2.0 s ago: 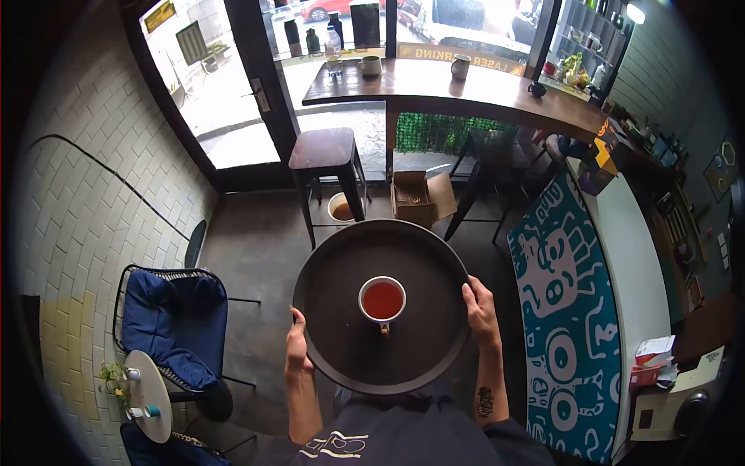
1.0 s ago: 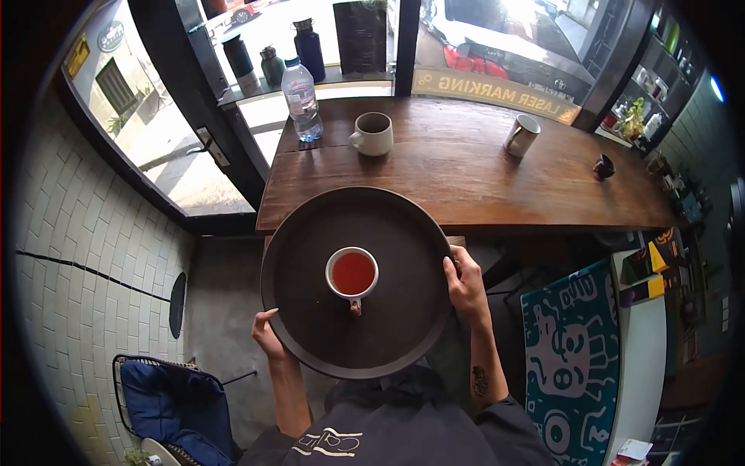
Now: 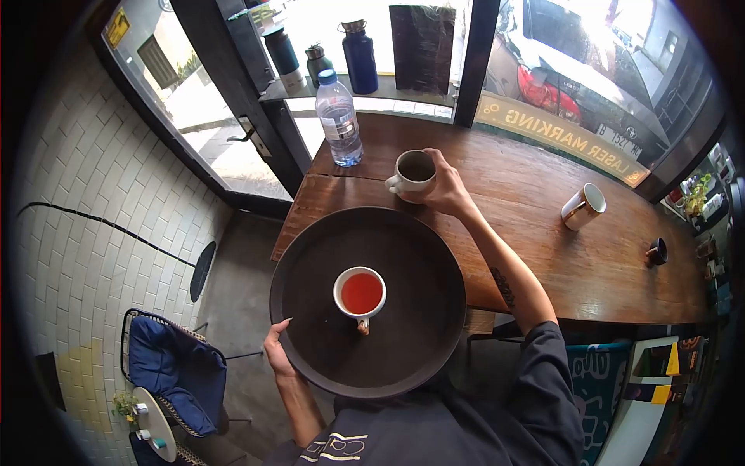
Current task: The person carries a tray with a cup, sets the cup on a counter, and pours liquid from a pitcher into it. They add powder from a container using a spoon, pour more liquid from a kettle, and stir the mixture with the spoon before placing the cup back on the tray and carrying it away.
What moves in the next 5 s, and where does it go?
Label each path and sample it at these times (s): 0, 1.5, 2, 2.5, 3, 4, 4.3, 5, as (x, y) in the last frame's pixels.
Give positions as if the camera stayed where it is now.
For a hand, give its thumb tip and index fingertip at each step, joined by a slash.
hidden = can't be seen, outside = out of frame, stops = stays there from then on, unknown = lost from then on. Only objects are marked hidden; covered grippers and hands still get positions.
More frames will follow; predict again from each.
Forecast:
round dark brown tray: (368, 303) (375, 296) (376, 304) (376, 305) (377, 304) (373, 318) (365, 333) (305, 394)
white teacup of red tea: (360, 292) (379, 279) (408, 167) (409, 174) stops
cream ceramic mug: (414, 176) (512, 220) (512, 220) (512, 220) (512, 220) (484, 286) (420, 334) (290, 394)
left hand: (281, 319)/(295, 310) (296, 311)/(310, 302) (299, 324)/(312, 316) (297, 326)/(311, 316) (283, 327)/(303, 315) (295, 334)/(318, 321) (288, 353)/(309, 340) (277, 439)/(282, 425)
right hand: (404, 194)/(423, 145) (386, 306)/(350, 261) (400, 190)/(404, 152) (402, 190)/(419, 149) (482, 234)/(499, 220) (506, 294)/(495, 315) (452, 339)/(444, 361) (313, 393)/(327, 404)

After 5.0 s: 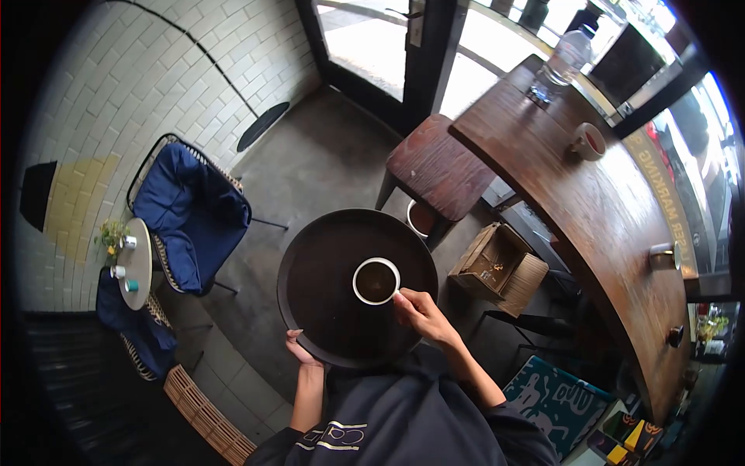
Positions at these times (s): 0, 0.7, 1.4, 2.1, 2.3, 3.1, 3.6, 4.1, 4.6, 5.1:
round dark brown tray: (355, 289) (318, 285) (374, 306) (377, 301) (376, 299) (339, 275) (274, 394) outside outside outside
cream ceramic mug: (376, 282) (387, 227) (432, 226) (440, 221) (438, 219) (318, 248) (261, 422) outside stops
left hand: (294, 328)/(309, 314) (279, 312)/(287, 302) (334, 327)/(342, 320) (337, 322)/(347, 316) (337, 319)/(348, 314) (310, 327)/(315, 314) (301, 440)/(285, 430) outside outside outside
right hand: (398, 291)/(400, 309) (396, 236)/(395, 248) (434, 226)/(433, 234) (434, 225)/(440, 230) (433, 227)/(438, 232) (340, 251)/(351, 264) (278, 406)/(288, 402) outside outside outside

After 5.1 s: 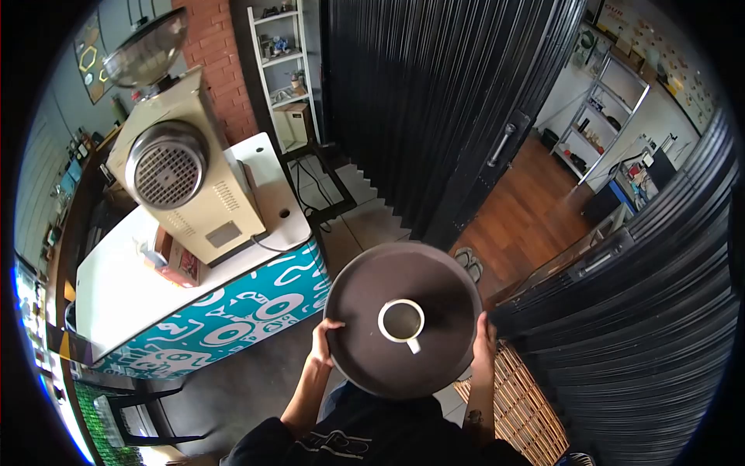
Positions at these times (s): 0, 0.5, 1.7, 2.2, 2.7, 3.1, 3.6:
round dark brown tray: (403, 319) (408, 208) (326, 96) (267, 100) (219, 121) (192, 136) (182, 139)
left hand: (333, 321)/(344, 318) (353, 205)/(356, 207) (296, 103)/(299, 110) (249, 111)/(253, 114) (201, 134)/(209, 135) (170, 146)/(178, 148) (161, 149)/(167, 153)
right hand: (482, 309)/(477, 310) (467, 195)/(463, 206) (354, 76)/(355, 85) (280, 81)/(281, 88) (228, 107)/(230, 107) (208, 121)/(208, 123) (198, 124)/(198, 124)

